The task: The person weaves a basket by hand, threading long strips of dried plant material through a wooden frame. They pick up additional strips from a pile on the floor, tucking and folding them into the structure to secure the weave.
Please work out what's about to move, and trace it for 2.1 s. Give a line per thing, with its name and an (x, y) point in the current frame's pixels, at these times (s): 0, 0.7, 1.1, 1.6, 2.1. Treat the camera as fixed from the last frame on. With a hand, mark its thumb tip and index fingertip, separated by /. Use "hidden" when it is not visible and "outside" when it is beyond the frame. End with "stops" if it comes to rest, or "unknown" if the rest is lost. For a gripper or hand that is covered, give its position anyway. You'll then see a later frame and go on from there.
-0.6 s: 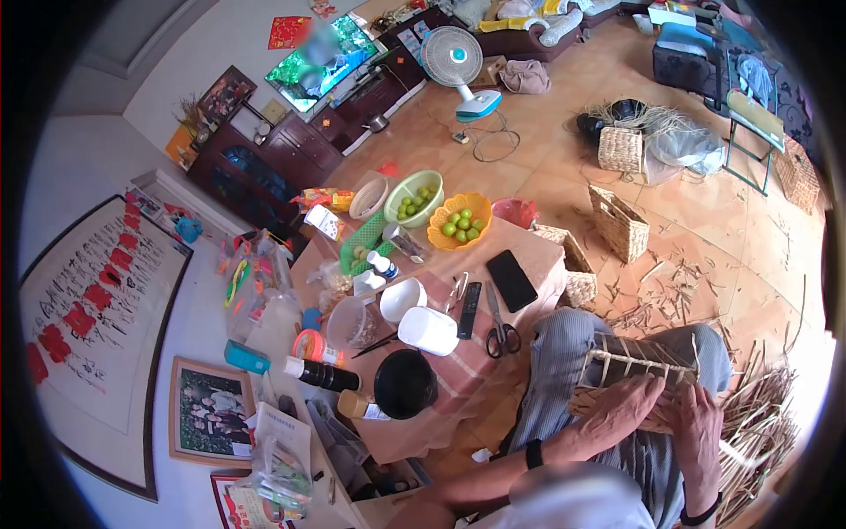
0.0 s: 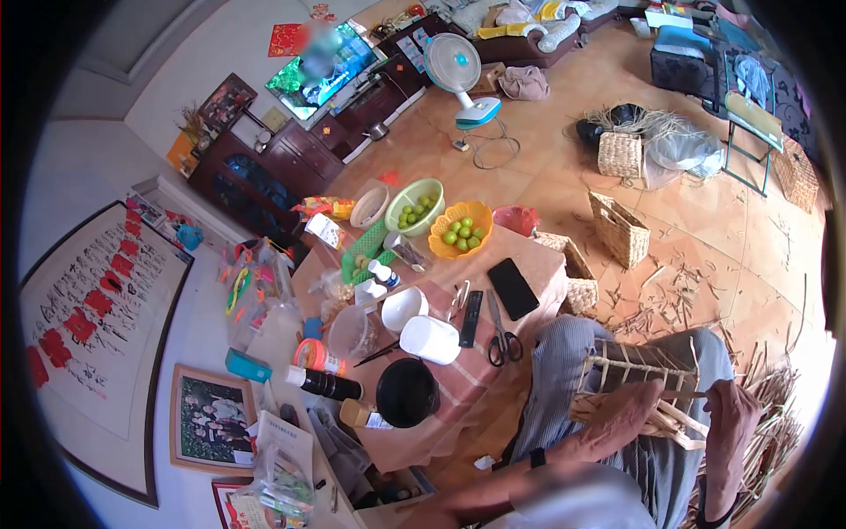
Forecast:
long dried plant strip: (685, 394) (701, 417) (677, 414) (680, 451) (660, 429)
long dried plant strip: (681, 438) (677, 433) (678, 433) (691, 414) (688, 401)
right hand: (714, 395)/(717, 396) (698, 424)/(706, 413) (695, 418)/(704, 411) (670, 465)/(680, 454) (711, 395)/(722, 387)

